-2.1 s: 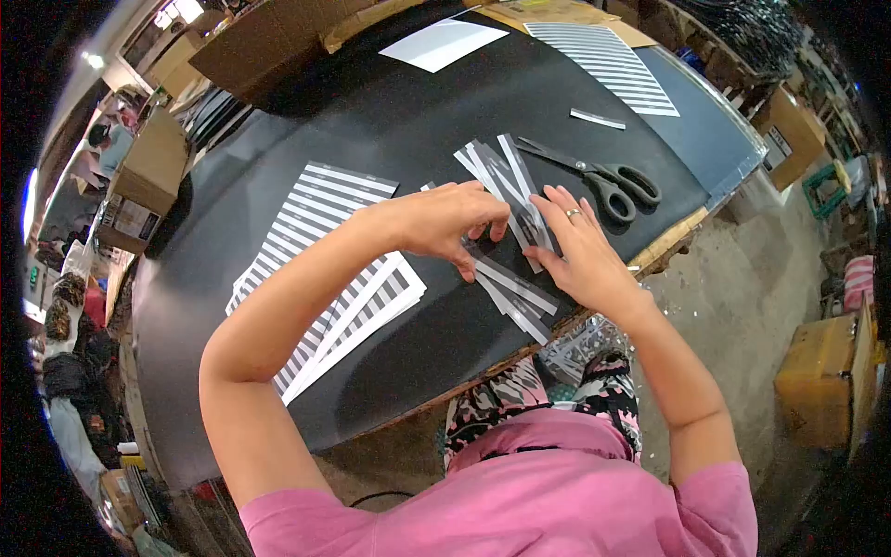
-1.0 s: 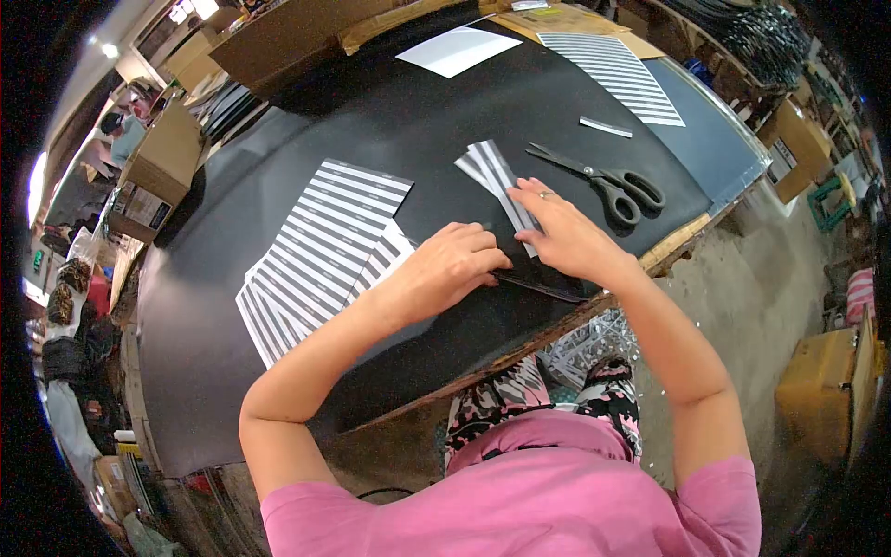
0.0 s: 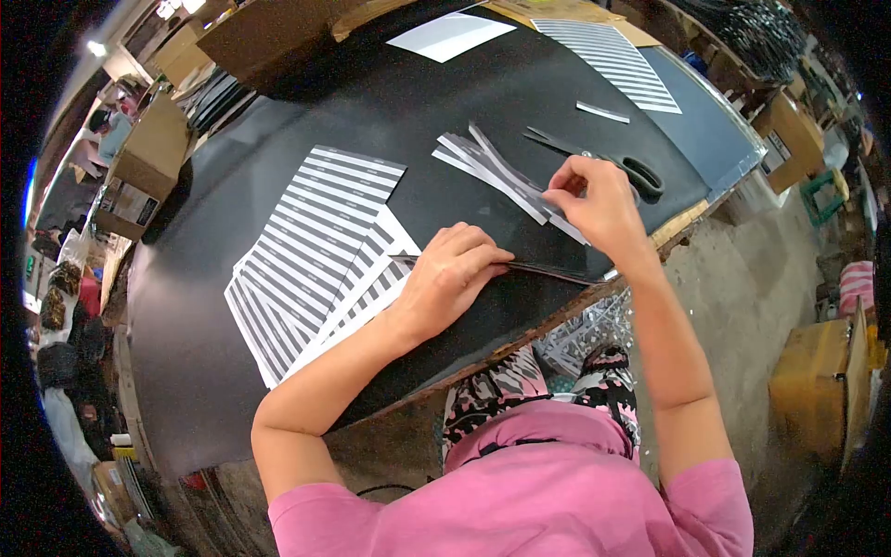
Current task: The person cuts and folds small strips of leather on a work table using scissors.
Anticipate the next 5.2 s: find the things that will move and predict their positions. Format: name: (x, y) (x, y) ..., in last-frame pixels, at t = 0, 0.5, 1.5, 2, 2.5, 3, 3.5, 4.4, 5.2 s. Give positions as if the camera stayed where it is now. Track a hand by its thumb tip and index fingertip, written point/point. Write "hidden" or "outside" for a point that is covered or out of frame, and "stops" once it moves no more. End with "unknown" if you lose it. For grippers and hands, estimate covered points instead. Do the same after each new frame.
thick stack of grey and white strips: (507, 263) (524, 266) (517, 262) (523, 258) (518, 258) (531, 233) (529, 235) (543, 240) (542, 240)
loose bunch of grey and white strips: (504, 178) (517, 183) (504, 186) (500, 186) (478, 135) (490, 146) stops
left hand: (494, 271)/(507, 256) (509, 276)/(517, 263) (504, 273)/(522, 259) (504, 268)/(525, 253) (503, 267)/(524, 248) (515, 243)/(536, 219) (522, 249)/(536, 219) (555, 246)/(571, 223) (547, 247)/(565, 224)
right hand: (550, 197)/(560, 191) (598, 256)/(595, 243) (511, 204)/(519, 180) (508, 202)/(508, 184) (496, 149)/(491, 132) (673, 192)/(628, 171) (651, 203)/(606, 173) (678, 189)/(632, 169) (669, 215)/(629, 185)

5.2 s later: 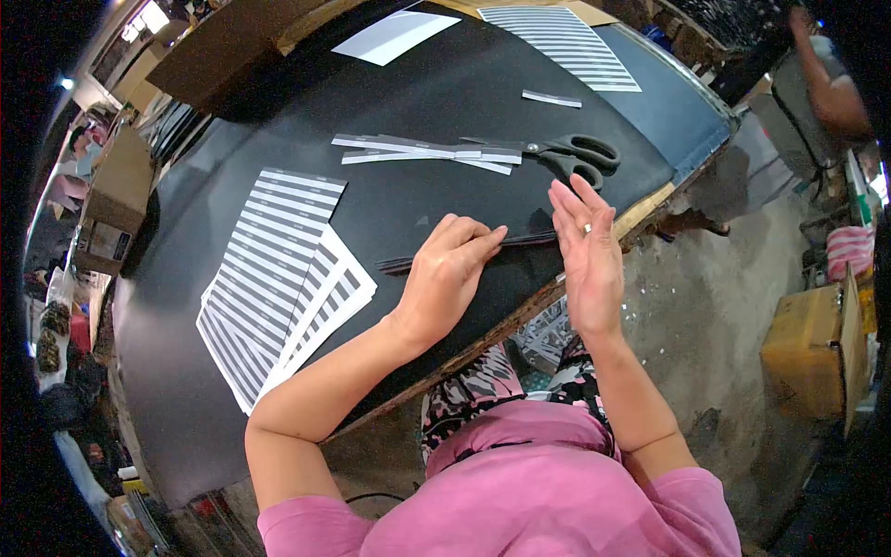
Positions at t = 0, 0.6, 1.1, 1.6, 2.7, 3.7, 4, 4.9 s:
short grey and white strip: (551, 97) (551, 97) (551, 97) (551, 97) (551, 97) (541, 96) (516, 259) (519, 237)
left hand: (490, 254)/(506, 228) (487, 255)/(506, 228) (487, 253)/(504, 230) (463, 257)/(479, 238) (479, 253)/(497, 231) unknown
right hand: (619, 210)/(576, 178) (597, 215)/(566, 179) (540, 253)/(526, 229) (539, 233)/(533, 225) (564, 233)/(543, 198) (568, 102)/(567, 99) (561, 237)/(561, 231) (541, 246)/(546, 237)

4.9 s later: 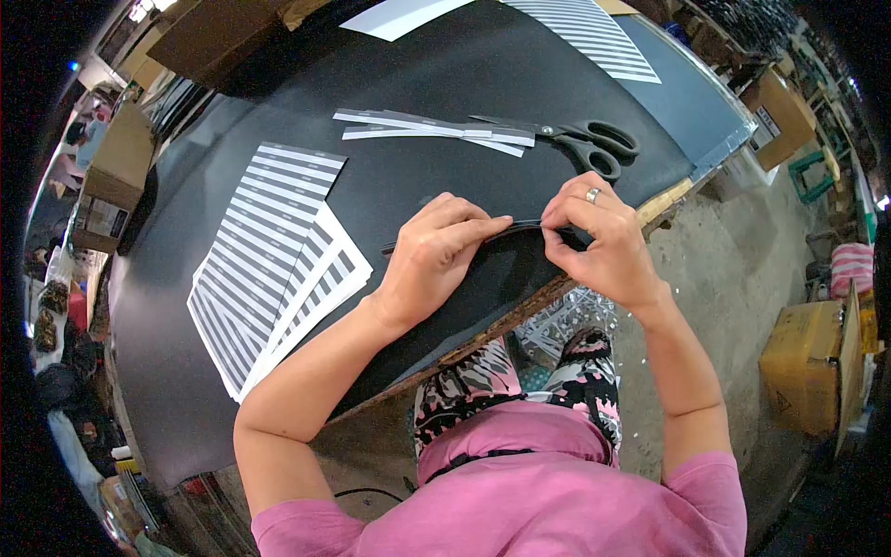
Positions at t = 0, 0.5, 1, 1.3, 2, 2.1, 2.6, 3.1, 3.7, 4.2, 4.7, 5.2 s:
black scissors: (565, 136) (565, 136) (565, 136) (565, 136) (565, 136) (565, 136) (565, 137) (655, 224) (647, 348) (648, 344) (638, 346) (639, 343)
thick stack of grey and white strips: (484, 231) (483, 230) (483, 230) (484, 229) (509, 231) (514, 244) (517, 246) (552, 263) (573, 310) (570, 314) (562, 314) (558, 316)
short grey and white strip: (530, 224) (529, 223) (530, 223) (542, 223) (569, 225) (573, 232) (579, 223) hidden hidden hidden hidden hidden
left hand: (480, 235)/(508, 218) (484, 247)/(509, 221) (488, 237)/(512, 220) (489, 236)/(511, 220) (544, 237)/(545, 222) (558, 234)/(551, 229) (566, 227)/(556, 231) (599, 247)/(592, 250) (614, 296)/(608, 296) (614, 300)/(607, 301) (606, 296)/(603, 300) (606, 302)/(604, 301)
right hand: (553, 236)/(560, 226) (555, 235)/(563, 228) (555, 234)/(564, 228) (558, 228)/(562, 214) (574, 230)/(576, 177) (599, 203)/(597, 170) (598, 156)/(595, 126) (684, 265)/(680, 215) (632, 405)/(633, 354) (629, 402)/(637, 349) (619, 405)/(622, 350) (619, 408)/(627, 349)

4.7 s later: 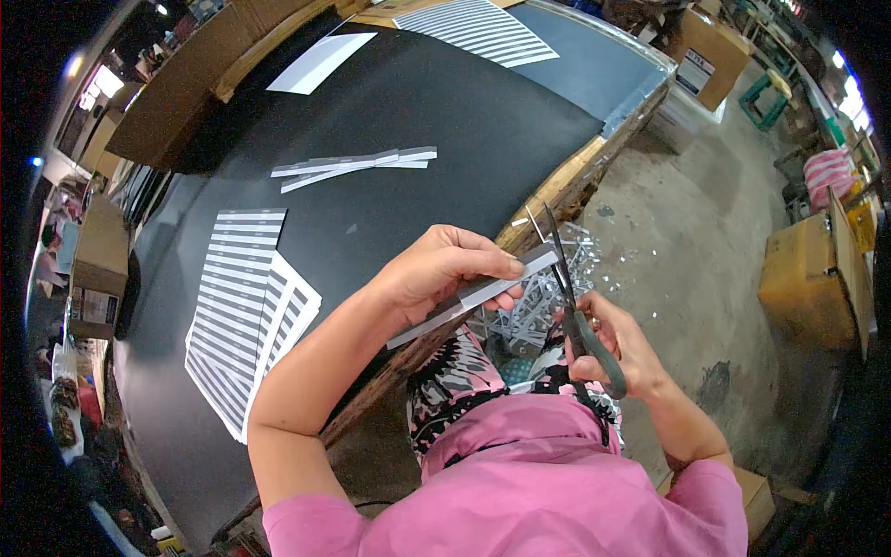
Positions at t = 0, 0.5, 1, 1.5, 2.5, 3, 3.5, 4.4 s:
black scissors: (572, 309) (570, 306) (569, 304) (576, 319) (578, 200) (519, 133) (475, 128) (589, 288)
thick stack of grey and white strips: (476, 295) (474, 298) (473, 297) (480, 305) (475, 305) (452, 267) (423, 281) (411, 282)
left hand: (513, 268)/(516, 273) (516, 274)/(518, 273) (518, 276)/(520, 276) (523, 284)/(524, 286) (525, 274)/(526, 274) (455, 238)/(460, 185) (418, 299)/(445, 261) (399, 309)/(430, 256)
right hand: (563, 371)/(562, 318) (560, 373)/(565, 315) (557, 369)/(570, 311) (556, 388)/(572, 332) (543, 256)/(561, 219) (504, 203)/(512, 157) (469, 200)/(471, 150) (580, 370)/(577, 301)

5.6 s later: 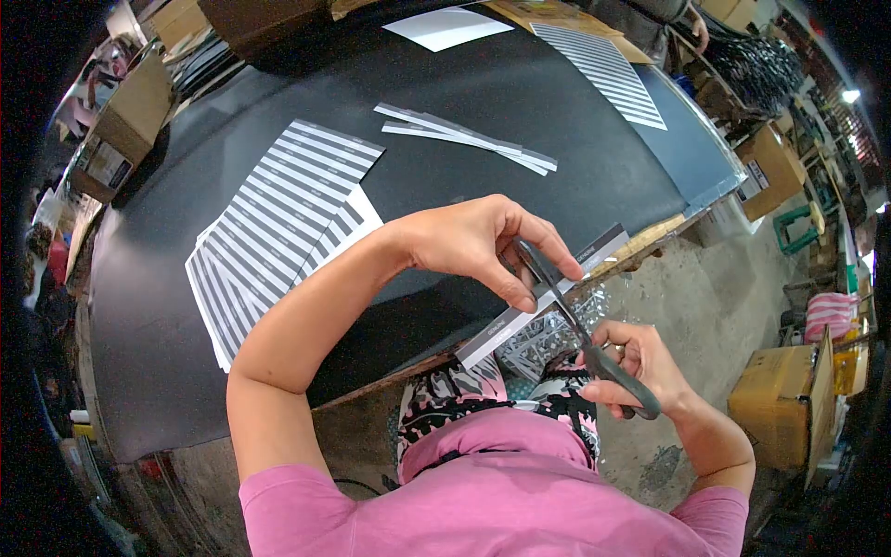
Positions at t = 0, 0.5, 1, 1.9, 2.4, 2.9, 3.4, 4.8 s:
black scissors: (588, 345) (580, 332) (568, 313) (634, 193) (595, 194) (586, 195) stops
thick stack of grey and white strips: (544, 295) (532, 286) (522, 269) (501, 259) (499, 256) (494, 255) (495, 254) (496, 238)
left hand: (529, 316)/(574, 276) (519, 300)/(560, 266) (511, 283)/(548, 251) (489, 274)/(522, 243) (485, 271)/(518, 241) (480, 270)/(515, 239) (483, 268)/(515, 241) (486, 249)/(512, 224)
right hand: (579, 396)/(587, 364) (571, 373)/(575, 352) (564, 351)/(568, 340) (625, 211)/(653, 189) (592, 232)/(615, 193) (562, 215)/(557, 187) (562, 206)/(559, 199) (572, 209)/(569, 193)

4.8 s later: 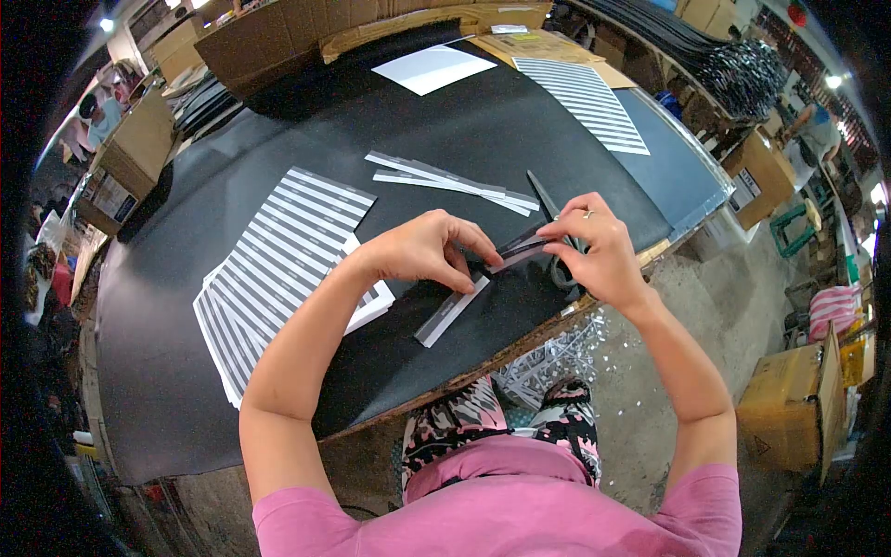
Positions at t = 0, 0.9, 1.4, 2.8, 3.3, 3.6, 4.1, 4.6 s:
thick stack of grey and white strips: (480, 281) (456, 289) (452, 294) (476, 277) stops
short grey and white strip: (521, 248) (528, 231) (620, 190) stops
left hand: (471, 292)/(496, 267) (465, 282)/(488, 259) (471, 272)/(488, 238) (447, 287)/(460, 269) stops
right hand: (552, 249)/(548, 234) (558, 226)/(558, 220) (633, 193)/(634, 189) (523, 272)/(524, 265) (521, 281)/(520, 274) (516, 285)/(516, 269) (510, 284)/(506, 264) (496, 293)/(498, 278)

